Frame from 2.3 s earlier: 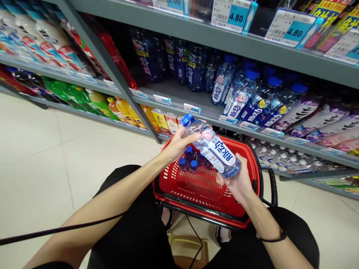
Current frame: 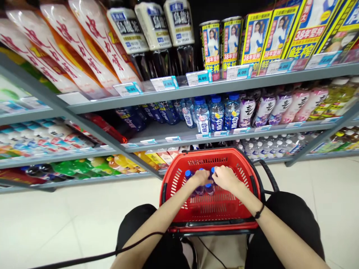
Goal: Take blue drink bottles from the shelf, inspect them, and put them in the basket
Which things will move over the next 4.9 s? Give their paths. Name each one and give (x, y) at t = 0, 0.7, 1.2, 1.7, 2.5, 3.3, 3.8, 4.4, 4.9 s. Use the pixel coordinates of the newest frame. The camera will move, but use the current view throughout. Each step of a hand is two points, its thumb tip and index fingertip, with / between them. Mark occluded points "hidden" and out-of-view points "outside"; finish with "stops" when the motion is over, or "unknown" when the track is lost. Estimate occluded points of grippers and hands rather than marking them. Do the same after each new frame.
blue-capped drink bottle with white label: (202, 117) (202, 117) (180, 120) (192, 174) (187, 179) (187, 185) (192, 178) (193, 165) (188, 163)
left hand: (212, 176)/(210, 174) (209, 116)/(199, 108) (191, 118)/(168, 103) (191, 156)/(190, 152) (171, 158)/(185, 157) (174, 162)/(190, 163) (177, 152)/(188, 152) (171, 145)/(179, 148) (165, 145)/(170, 147)
right hand: (216, 173)/(216, 176) (215, 181)/(218, 179) (216, 156)/(213, 160) (188, 186)/(191, 175) (190, 198)/(188, 179) (188, 205)/(188, 185) (196, 180)/(190, 185) (205, 162)/(194, 170) (197, 171)/(202, 160)

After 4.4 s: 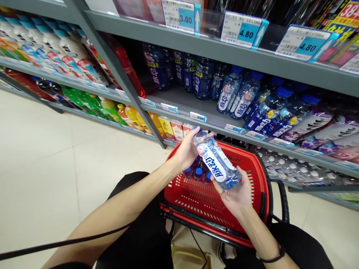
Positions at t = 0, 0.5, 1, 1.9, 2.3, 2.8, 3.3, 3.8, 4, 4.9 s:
blue-capped drink bottle with white label: (217, 160) (212, 156) (209, 162) (211, 162) (216, 161) (217, 160) (210, 159) (211, 156) (212, 158) (228, 162)
left hand: (201, 126)/(208, 132) (195, 123)/(199, 128) (193, 125)/(197, 126) (185, 125)/(205, 123) (186, 125)/(206, 123) (186, 125)/(205, 123) (186, 124)/(201, 127) (185, 127)/(194, 130) (185, 129)/(195, 130) (203, 141)/(211, 145)
right hand: (234, 164)/(218, 167) (224, 172)/(229, 159) (225, 182)/(226, 172) (229, 179)/(216, 172) (235, 170)/(212, 180) (238, 167)/(212, 181) (218, 185)/(236, 162) (223, 180)/(244, 159) (220, 181)/(233, 161) (237, 179)/(253, 170)

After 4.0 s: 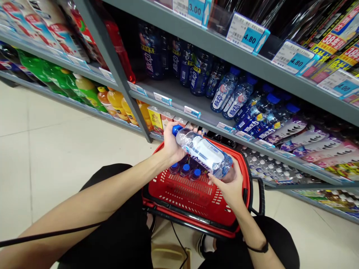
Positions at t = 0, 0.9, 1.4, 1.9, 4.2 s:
blue-capped drink bottle with white label: (204, 152) (219, 157) (202, 156) (205, 153) hidden
left hand: (180, 122)/(189, 124) (195, 136)/(203, 140) (181, 115)/(205, 126) (199, 133)/(210, 125) (228, 161)/(226, 161)
right hand: (210, 175)/(223, 157) (227, 173)/(241, 166) (210, 175)/(225, 163) (211, 183)/(208, 168) (215, 183)/(216, 180)

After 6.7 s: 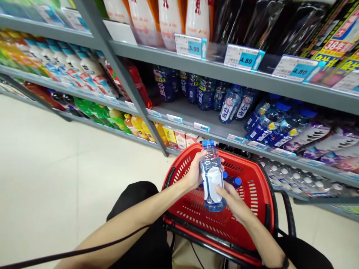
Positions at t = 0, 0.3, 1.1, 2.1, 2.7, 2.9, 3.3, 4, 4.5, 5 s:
blue-capped drink bottle with white label: (212, 176) (215, 178) (215, 178) (221, 173) (226, 179) (226, 180) (225, 181) (225, 180) stops
left hand: (208, 151)/(220, 158) (211, 154)/(224, 161) (210, 155)/(223, 156) (221, 164)/(221, 152) (222, 184)/(219, 148) (223, 187)/(219, 147) (222, 191)/(219, 149) (222, 188)/(219, 149) (223, 185)/(218, 146) (223, 180)/(219, 146)
right hand: (215, 186)/(209, 180) (214, 191)/(214, 182) (215, 191)/(214, 182) (223, 187)/(218, 180) (239, 188)/(216, 191) (238, 190)/(215, 191) (239, 191)/(215, 187) (237, 188)/(216, 191) (236, 185)/(216, 191) (236, 183)/(216, 192)

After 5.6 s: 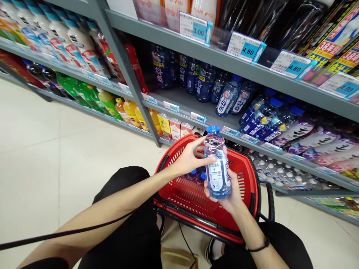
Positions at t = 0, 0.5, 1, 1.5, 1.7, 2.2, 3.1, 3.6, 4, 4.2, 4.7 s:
blue-capped drink bottle with white label: (217, 164) (217, 163) (217, 164) (217, 164) (216, 163) (215, 163) (211, 163) (210, 163) (213, 167) (211, 172) (211, 171)
left hand: (216, 162)/(215, 138) (213, 157)/(215, 137) (214, 162)/(214, 136) (214, 162)/(213, 137) (214, 162)/(215, 137) (214, 162)/(213, 138) (215, 159)/(212, 145) (215, 157)/(211, 145) (211, 153)/(209, 143) (211, 155)/(207, 142) (212, 150)/(207, 141)
right hand: (226, 167)/(207, 175) (226, 167)/(206, 175) (226, 168)/(206, 176) (226, 168)/(205, 176) (225, 167)/(206, 175) (224, 168)/(207, 174) (216, 171)/(209, 170) (213, 173)/(210, 168) (222, 174)/(207, 176) (222, 173)/(200, 186) (221, 172)/(202, 194)

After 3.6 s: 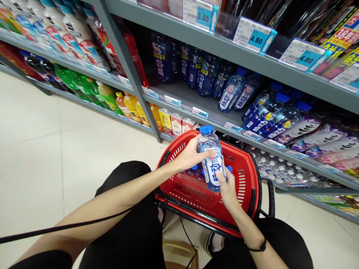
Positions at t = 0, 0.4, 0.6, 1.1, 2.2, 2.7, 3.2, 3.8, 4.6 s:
blue-capped drink bottle with white label: (212, 159) (215, 163) (214, 168) (213, 167) (212, 164) (209, 158) (213, 158) (208, 161) (208, 157)
left hand: (218, 153)/(214, 141) (214, 149)/(212, 138) (215, 151)/(210, 138) (215, 146)/(210, 137) (214, 142)/(210, 136) (202, 126)/(205, 132) (201, 129)/(207, 133) (200, 132)/(211, 133) (188, 118)/(212, 125)
right hand: (215, 169)/(212, 164) (224, 170)/(209, 172) (224, 169)/(202, 181) (224, 168)/(204, 190) (224, 169)/(203, 181) (210, 180)/(227, 158) (218, 176)/(234, 159) (224, 174)/(213, 170) (227, 170)/(209, 174)

